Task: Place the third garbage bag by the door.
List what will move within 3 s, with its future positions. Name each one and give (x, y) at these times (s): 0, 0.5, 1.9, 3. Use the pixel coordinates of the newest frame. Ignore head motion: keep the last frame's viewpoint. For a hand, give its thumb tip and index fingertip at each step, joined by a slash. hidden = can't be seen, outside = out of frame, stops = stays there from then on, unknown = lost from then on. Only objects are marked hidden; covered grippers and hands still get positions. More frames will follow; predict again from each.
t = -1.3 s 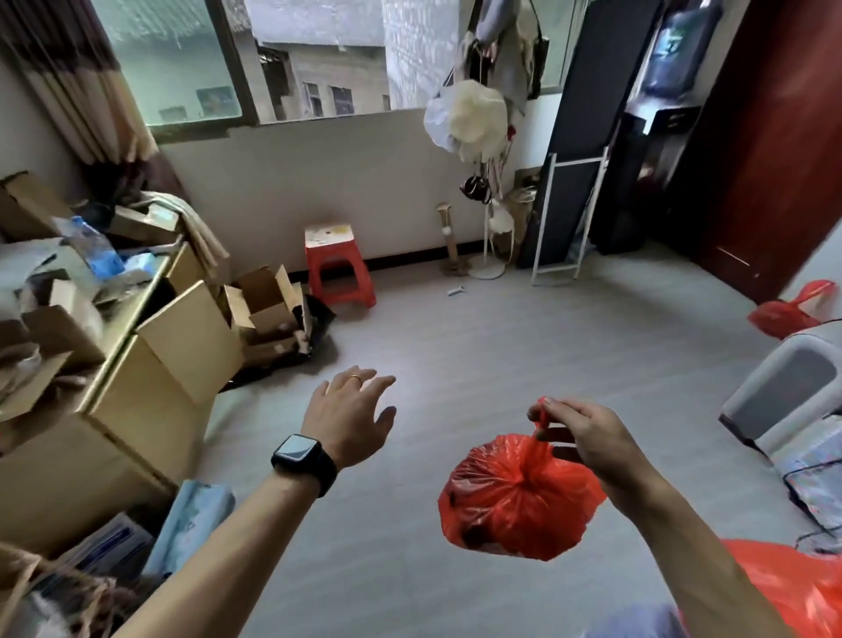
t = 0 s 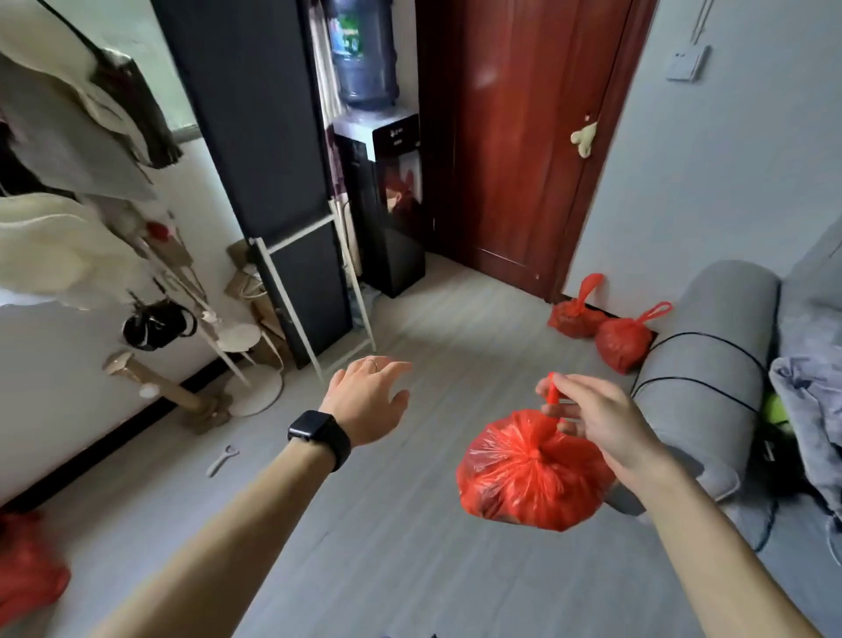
red plastic garbage bag: (533, 471) (535, 258) (588, 264) (594, 244)
left hand: (406, 390)/(408, 362) (473, 239)/(479, 224) (582, 209)/(592, 197) (594, 205)/(606, 199)
right hand: (552, 375)/(538, 389) (578, 226)/(567, 231) (589, 264)/(589, 265) (607, 234)/(604, 239)

